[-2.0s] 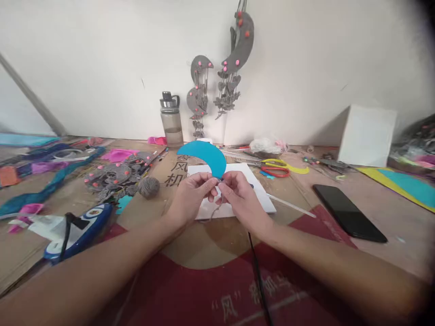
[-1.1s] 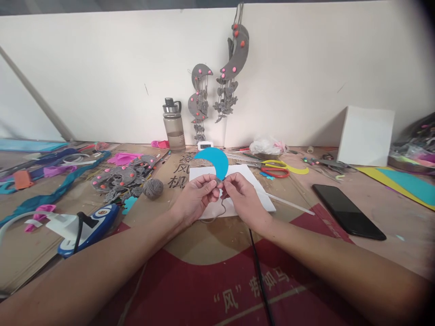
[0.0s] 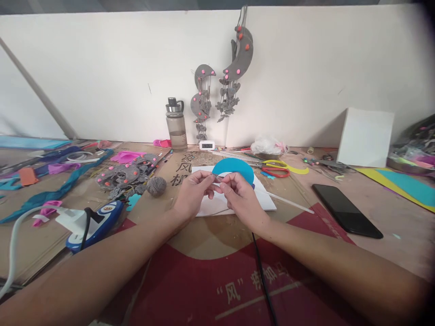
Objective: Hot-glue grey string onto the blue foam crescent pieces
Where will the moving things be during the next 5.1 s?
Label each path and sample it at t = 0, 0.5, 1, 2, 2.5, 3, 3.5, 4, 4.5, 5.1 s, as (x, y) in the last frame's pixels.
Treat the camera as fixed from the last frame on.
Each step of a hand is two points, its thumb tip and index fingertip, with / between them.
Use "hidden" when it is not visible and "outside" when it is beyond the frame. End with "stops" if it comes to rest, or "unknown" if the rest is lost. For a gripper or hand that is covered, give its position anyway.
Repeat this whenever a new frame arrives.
blue foam crescent: (235, 166) (235, 165) (232, 164) (220, 157) (220, 163) (218, 161) (206, 162) (214, 160) stops
dark blue hot glue gun: (233, 182) hidden hidden (239, 187) (243, 182) (264, 163) (233, 166) (227, 176) stops
grey string: (224, 203) (230, 205) (224, 204) (214, 198) stops
left hand: (218, 176)/(216, 180) (218, 176)/(216, 179) (214, 172)/(213, 175) (207, 171)/(205, 174) (207, 173)/(205, 176) (205, 173)/(204, 176) (203, 172)/(201, 175) (204, 171)/(202, 175) stops
right hand: (223, 182)/(224, 185) (226, 181)/(226, 186) (226, 181)/(220, 183) (234, 191)/(244, 190) (244, 192)/(249, 196) (253, 178)/(256, 171) (225, 177)/(222, 175) (222, 187)/(222, 186) stops

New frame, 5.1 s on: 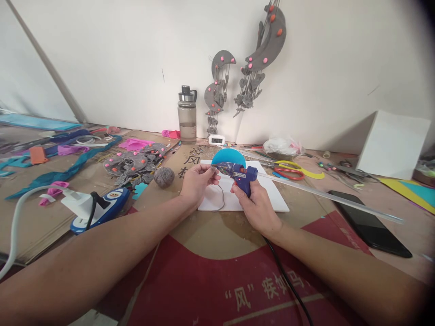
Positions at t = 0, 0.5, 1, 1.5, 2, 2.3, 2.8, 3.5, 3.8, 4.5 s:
blue foam crescent: (228, 156) (227, 154) (225, 152) (229, 155) (227, 153) (225, 151) (224, 147) (240, 160) (239, 153) (246, 156)
grey string: (223, 195) (223, 194) (223, 193) (223, 194) (223, 193) (222, 193) (219, 191) (222, 190) (230, 200) (235, 201)
left hand: (219, 166)/(215, 170) (216, 166)/(214, 169) (214, 165)/(213, 168) (217, 167)/(216, 171) (216, 167)/(215, 169) (216, 165)/(214, 168) (212, 162)/(210, 166) (220, 168)/(219, 167) (220, 164)/(219, 165) (229, 169)/(226, 173)
right hand: (235, 185)/(235, 183) (236, 185)/(236, 181) (237, 185)/(236, 181) (236, 186)/(236, 181) (236, 185)/(236, 181) (237, 185)/(236, 181) (238, 176)/(240, 178) (224, 178)/(229, 171) (227, 168)/(225, 173) (234, 170)/(232, 174)

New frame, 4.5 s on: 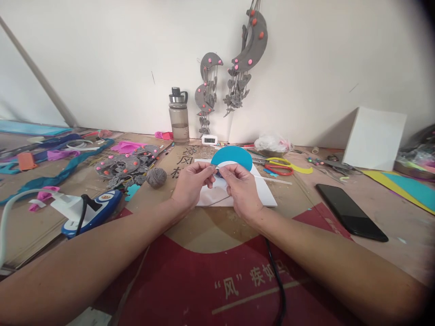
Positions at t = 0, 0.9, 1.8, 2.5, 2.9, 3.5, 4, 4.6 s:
blue foam crescent: (233, 154) (239, 154) (238, 157) (240, 157) (239, 157) (235, 161) (195, 159) (198, 156)

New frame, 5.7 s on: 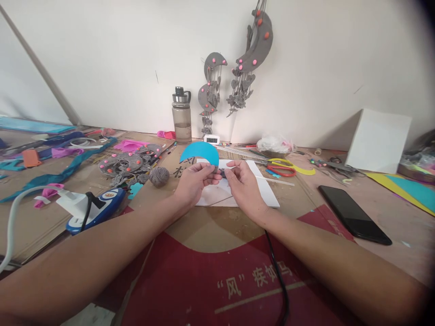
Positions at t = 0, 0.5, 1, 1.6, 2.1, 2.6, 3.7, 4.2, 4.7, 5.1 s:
blue foam crescent: (202, 149) (177, 128) (132, 95) (117, 85) (125, 99) (123, 101) (123, 104) (119, 102) (119, 103) (125, 106)
grey string: (228, 197) (219, 171) (189, 184) (173, 188) (187, 213) stops
left hand: (217, 165)/(214, 169) (200, 145)/(195, 151) (163, 113)/(162, 122) (149, 102)/(150, 113) (152, 111)/(152, 120) (150, 111)/(148, 122) (148, 112)/(146, 124) (146, 110)/(145, 122) (147, 110)/(145, 124) (151, 115)/(150, 125)
right hand: (227, 169)/(227, 167) (222, 169)/(222, 165) (187, 236)/(161, 233) (190, 180)/(185, 182) (154, 177)/(160, 171) (161, 180)/(161, 180) (158, 178)/(156, 169) unknown

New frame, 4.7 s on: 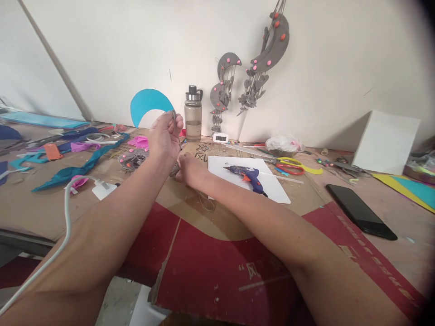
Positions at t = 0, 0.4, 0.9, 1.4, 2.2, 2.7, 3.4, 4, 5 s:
blue foam crescent: (149, 101) (153, 103) (151, 102) (157, 116) (167, 118) (175, 118) (166, 96) (211, 122) (211, 140)
dark blue hot glue gun: (249, 175) (249, 175) (249, 175) (249, 175) (249, 175) (249, 175) (249, 175) (251, 175) (253, 164)
grey yarn ball: (175, 170) (175, 173) (174, 173) (178, 177) (179, 178) (178, 179) (171, 185) hidden (174, 182)
grey string: (207, 202) (206, 204) (205, 204) (205, 202) (183, 158) (205, 205) (183, 159) (206, 203) (204, 205)
left hand: (172, 107)/(169, 120) (175, 112)/(172, 122) (175, 112)/(173, 121) (178, 125)/(175, 131) (186, 131)/(184, 135) (190, 134)/(189, 137) (188, 117)/(185, 120) (225, 142)/(223, 146) (225, 158)/(220, 160)
right hand: (182, 172)/(179, 167) (181, 176)/(177, 170) (168, 178)/(171, 173) (189, 174)/(179, 168) (182, 180)/(182, 180) (189, 175)/(180, 170) (185, 203)/(173, 193) (247, 176)/(256, 176) (247, 178)/(245, 172)

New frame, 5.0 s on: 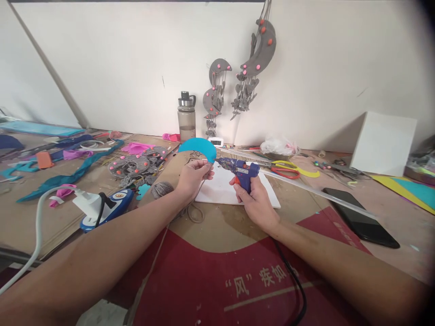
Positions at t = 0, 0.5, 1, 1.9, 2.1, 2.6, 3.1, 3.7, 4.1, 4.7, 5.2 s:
blue foam crescent: (200, 146) (202, 147) (201, 147) (199, 146) (199, 145) (194, 142) (192, 131) (193, 129) (195, 132) (198, 133) (208, 134)
grey string: (194, 214) (195, 214) (194, 213) (195, 213) (195, 213) (194, 213) (194, 210) (207, 188) (209, 186) (211, 187) (212, 190)
left hand: (215, 164)/(210, 166) (217, 166)/(212, 168) (216, 165)/(212, 168) (214, 165)/(211, 168) (214, 164)/(211, 166) (212, 159)/(207, 162) (205, 150)/(204, 152) (205, 152)/(205, 155) (210, 154)/(207, 158) stops
right hand: (236, 184)/(235, 178) (234, 185)/(234, 177) (235, 186)/(235, 178) (235, 185)/(235, 180) (236, 185)/(236, 179) (240, 175)/(243, 176) (217, 162)/(222, 157) (211, 153)/(213, 158) (216, 152)/(215, 156) stops

